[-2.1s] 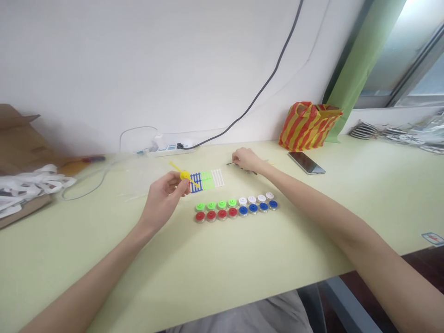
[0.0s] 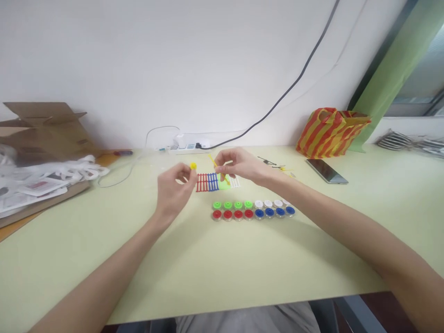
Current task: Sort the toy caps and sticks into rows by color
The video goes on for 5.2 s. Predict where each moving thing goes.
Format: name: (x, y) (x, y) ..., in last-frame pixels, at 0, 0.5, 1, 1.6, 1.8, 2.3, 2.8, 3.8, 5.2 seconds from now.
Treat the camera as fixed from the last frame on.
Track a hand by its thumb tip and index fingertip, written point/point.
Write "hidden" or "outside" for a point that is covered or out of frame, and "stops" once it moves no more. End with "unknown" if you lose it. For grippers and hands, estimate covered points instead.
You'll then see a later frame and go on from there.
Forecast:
yellow toy cap: (194, 166) (208, 175) (208, 175) stops
yellow toy stick: (216, 166) (245, 164) (245, 167) (245, 170) (247, 174) (245, 173) (243, 174) (240, 176) (241, 178)
left hand: (195, 172)/(193, 179) (208, 182)/(205, 187) (209, 182)/(205, 188) (209, 183)/(206, 188) (209, 183)/(206, 187) (210, 182)/(207, 188) stops
right hand: (216, 172)/(219, 171) (250, 167)/(246, 170) (254, 174)/(252, 175) (251, 170)/(251, 172) (258, 173)/(255, 175) (247, 170)/(248, 173) (249, 174)/(248, 176) (246, 175)/(244, 178) (244, 165)/(242, 168)

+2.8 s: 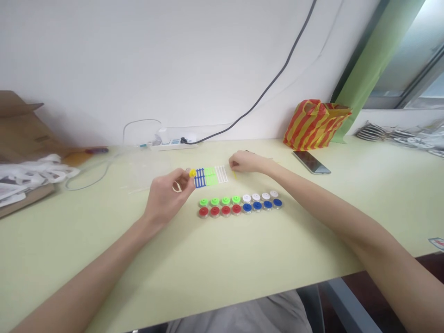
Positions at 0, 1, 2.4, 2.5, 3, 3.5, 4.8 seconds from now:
yellow toy cap: (192, 173) (193, 173) (194, 173) (194, 173) (199, 178) (199, 179) (205, 194)
left hand: (193, 180)/(191, 185) (194, 180)/(191, 185) (196, 180)/(193, 186) (198, 179)/(194, 186) (205, 182)/(201, 192) (198, 175)/(201, 191) (192, 186)/(199, 180)
right hand: (237, 169)/(235, 171) (233, 170)/(231, 173) (230, 159)/(229, 163) (221, 161)/(220, 163) (204, 177)/(202, 182) (205, 175)/(204, 183) (262, 168)/(263, 166)

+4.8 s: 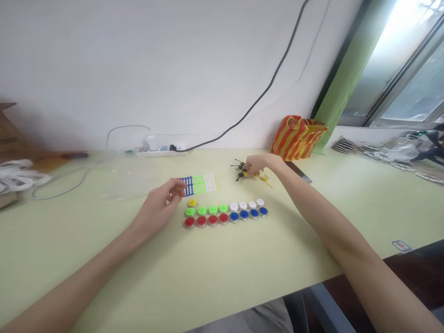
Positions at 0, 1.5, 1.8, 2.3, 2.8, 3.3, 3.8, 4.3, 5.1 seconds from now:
yellow toy cap: (251, 173) (228, 165) (186, 187) (188, 186) (187, 190) stops
yellow toy stick: hidden (230, 168) (186, 184) (191, 185) (196, 190) (225, 172) (227, 176) (229, 180) (231, 180)
left hand: (179, 196)/(186, 190) (189, 191)/(191, 186) (195, 194)/(193, 192) (193, 192)/(191, 186) (192, 196)/(189, 192) stops
right hand: (250, 178)/(251, 176) (228, 172)/(229, 169) (187, 190)/(193, 188) (187, 190)/(194, 187) (189, 192)/(198, 187) (230, 170)/(227, 171) stops

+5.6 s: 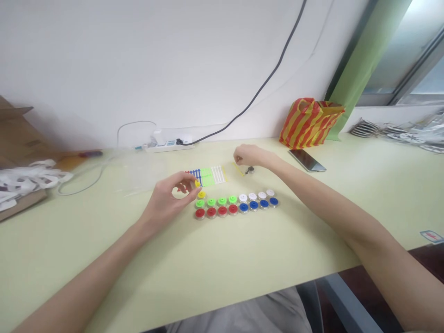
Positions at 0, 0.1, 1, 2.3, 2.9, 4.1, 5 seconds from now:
yellow toy stick: (239, 170) (239, 170) (234, 162) (226, 172) stops
right hand: (243, 163)/(239, 165) (238, 165)/(238, 165) (240, 162)/(238, 163) (231, 170)/(230, 172) (230, 170)/(229, 172) (234, 168)/(231, 170) (230, 163)/(226, 166)

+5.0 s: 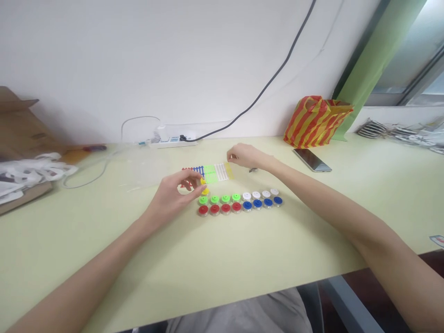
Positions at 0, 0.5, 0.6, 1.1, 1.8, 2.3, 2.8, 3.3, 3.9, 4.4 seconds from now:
yellow toy cap: (203, 181) (196, 175) (197, 177) (216, 185) (215, 188) stops
yellow toy cap: hidden (270, 160) (270, 160) (270, 160) (270, 160) (273, 156) (274, 154) (255, 159) (195, 175) (189, 175)
left hand: (206, 187)/(203, 182) (205, 182)/(200, 174) (206, 182)/(202, 174) (202, 181)/(208, 177) (203, 188)/(212, 177) (197, 185)/(206, 176) (197, 186)/(204, 175) (193, 180)/(197, 171) (204, 180)/(202, 182) (201, 180)/(198, 185)
right hand: (233, 161)/(230, 163) (202, 174)/(198, 177) (203, 174)/(199, 178) (221, 186)/(220, 190) (219, 189)/(217, 194) (234, 158)/(232, 158) (272, 159)/(267, 154) (278, 144)/(274, 144) (202, 176)/(203, 173) (198, 179)/(199, 178)

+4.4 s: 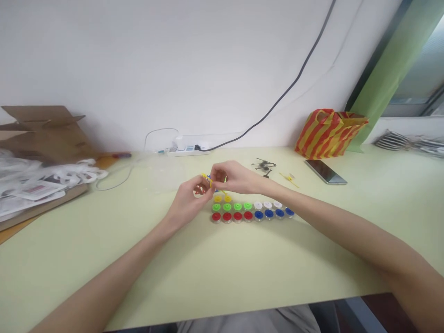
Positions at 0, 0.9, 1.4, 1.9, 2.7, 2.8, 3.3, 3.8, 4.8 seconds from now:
yellow toy cap: (210, 183) (193, 171) (211, 178) (212, 179) (212, 178) (213, 178) (213, 179) stops
yellow toy stick: (213, 185) (219, 166) (249, 165) (251, 169) (255, 177) (256, 177) (247, 174) (247, 179) (244, 178)
left hand: (217, 188)/(213, 192) (196, 176)/(192, 181) (207, 183)/(203, 188) (207, 184)/(204, 188) stops
right hand: (214, 187)/(215, 186) (221, 174)/(224, 175) (249, 168)/(251, 171) (253, 169)/(251, 167) (259, 176)/(256, 174) (259, 175)/(255, 173) (253, 176)/(250, 175) (250, 176)/(247, 176) (249, 176)/(246, 175)

